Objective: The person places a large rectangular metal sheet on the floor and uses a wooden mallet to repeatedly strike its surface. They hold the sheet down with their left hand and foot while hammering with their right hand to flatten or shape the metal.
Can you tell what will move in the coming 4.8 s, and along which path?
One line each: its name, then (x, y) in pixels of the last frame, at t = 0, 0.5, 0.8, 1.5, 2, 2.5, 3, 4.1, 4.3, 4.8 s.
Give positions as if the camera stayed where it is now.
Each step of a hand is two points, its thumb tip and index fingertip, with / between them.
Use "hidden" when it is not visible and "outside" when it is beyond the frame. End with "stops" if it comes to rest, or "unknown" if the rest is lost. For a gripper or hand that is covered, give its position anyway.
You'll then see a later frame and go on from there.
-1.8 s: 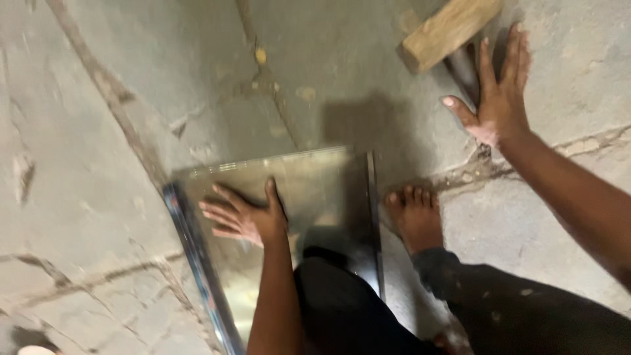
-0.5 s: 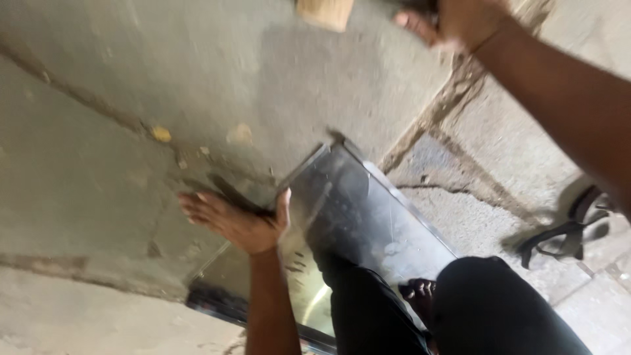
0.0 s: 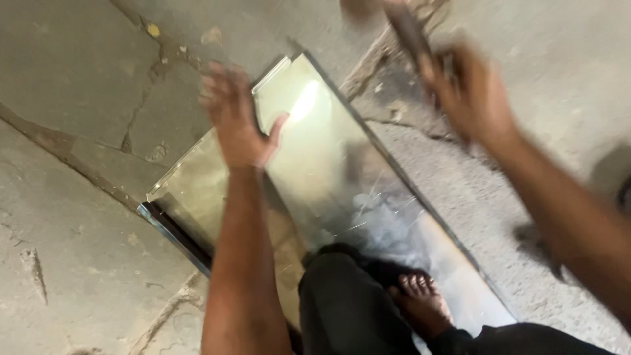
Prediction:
wooden mallet: (392, 18) (441, 93) (401, 118) (384, 61) (336, 55) (425, 66) (439, 130) (462, 172) (488, 192) (466, 213)
left hand: (299, 118)/(239, 71) (347, 156)/(286, 73) (343, 158)/(282, 73) (347, 159)/(287, 73) (346, 159)/(287, 73) (345, 192)/(292, 142) (386, 229)/(321, 149) (376, 205)/(313, 131) stops
right hand: (427, 73)/(429, 67) (460, 188)/(462, 197) (428, 178)/(436, 198) (418, 148)/(421, 171) (379, 120)/(391, 149) (456, 153)/(454, 171) (462, 206)/(457, 221) (478, 236)/(478, 251) (492, 251)/(489, 263) (488, 267)/(489, 283)

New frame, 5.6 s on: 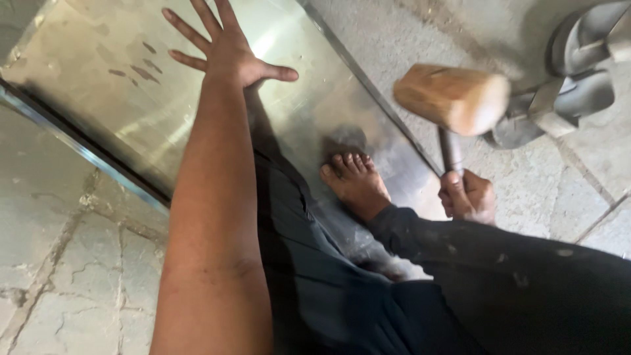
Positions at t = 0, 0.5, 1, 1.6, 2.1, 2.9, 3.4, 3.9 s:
wooden mallet: (451, 114) (462, 153) (495, 110) (506, 131) (498, 103) (491, 161) (489, 148) (502, 178)
left hand: (291, 75)/outside (288, 76)/outside (242, 145)/(207, 120) (255, 147)/(223, 120) (253, 140)/(216, 111) (447, 223)/(390, 167) (444, 219)/(388, 163) (440, 215)/(387, 161)
right hand: (354, 176)/(357, 171) (331, 178)/(326, 167) (541, 159)/(562, 187) (534, 159)/(553, 172) (550, 135)/(596, 154) (510, 215)/(499, 224) (502, 204)/(492, 212) (513, 231)/(504, 236)

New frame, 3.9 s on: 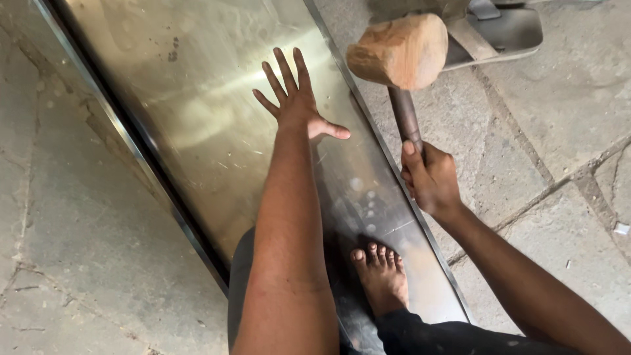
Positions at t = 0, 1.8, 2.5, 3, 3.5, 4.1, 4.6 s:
wooden mallet: (398, 75) (471, 195) (488, 243) (545, 271) (533, 253) (552, 248) (579, 252)
right hand: (405, 143)/(407, 169) (465, 259)/(455, 273) (372, 271)/(378, 261) (378, 273)/(373, 255) (380, 280)/(385, 271) (600, 299)/outside (621, 308)/outside

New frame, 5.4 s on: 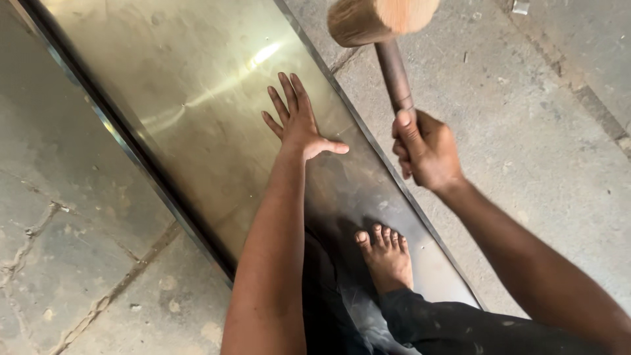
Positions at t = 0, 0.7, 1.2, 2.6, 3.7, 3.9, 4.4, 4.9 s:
wooden mallet: (385, 35) (364, 82) (400, 104) (458, 204) (584, 240) (558, 227) (546, 211) (539, 232)
left hand: (347, 155)/(291, 76) (346, 151)/(290, 73) (346, 152)/(291, 75) (347, 149)/(304, 85) (277, 266)/(258, 210) (263, 181)/(221, 154) (278, 174)/(240, 146) (283, 182)/(243, 148)
right hand: (402, 117)/(399, 141) (386, 138)/(396, 158) (414, 169)/(419, 191) (458, 261)/(456, 281) (368, 257)/(363, 239) (377, 260)/(373, 244) (380, 251)/(379, 245) (380, 263)/(379, 254)

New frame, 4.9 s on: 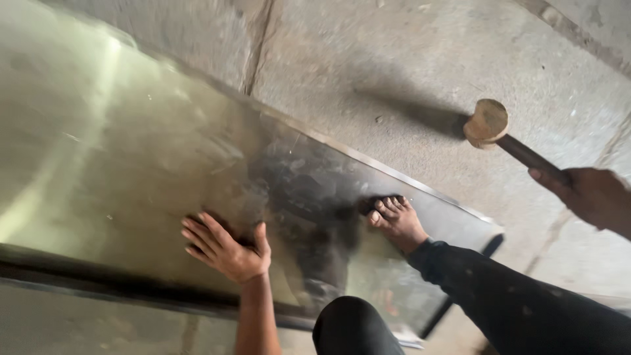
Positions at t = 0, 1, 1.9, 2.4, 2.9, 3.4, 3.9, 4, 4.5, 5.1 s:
wooden mallet: (499, 136) (483, 202) (489, 214) (514, 224) (529, 253) (525, 251) (549, 254) (559, 263) (534, 253) (522, 248)
left hand: (264, 221)/(203, 212) (251, 202)/(201, 204) (418, 225)/(371, 179) (416, 225)/(370, 180) stops
right hand: (378, 221)/(374, 215) (483, 240)/(472, 237) (480, 245)/(473, 248) (499, 255)/(483, 254) (512, 273)/(493, 266) (506, 269)/(494, 275) (519, 269)/(501, 277) (528, 275)/(505, 282) (513, 270)/(495, 278) (501, 263)/(489, 270)

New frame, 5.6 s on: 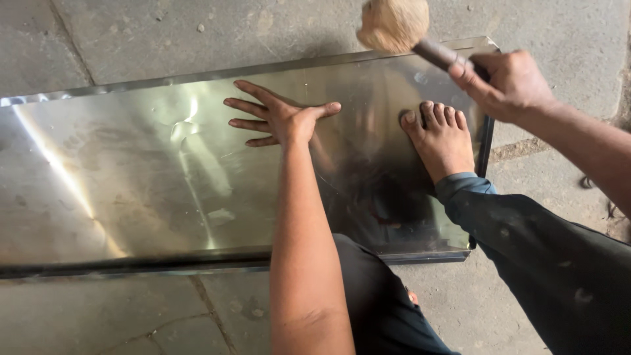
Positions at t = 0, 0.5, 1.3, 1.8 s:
wooden mallet: (409, 37) outside outside hidden
left hand: (338, 103)/(233, 86) (334, 108)/(239, 101) outside (102, 329)/(81, 289)
right hand: (452, 76)/(472, 82) outside unknown

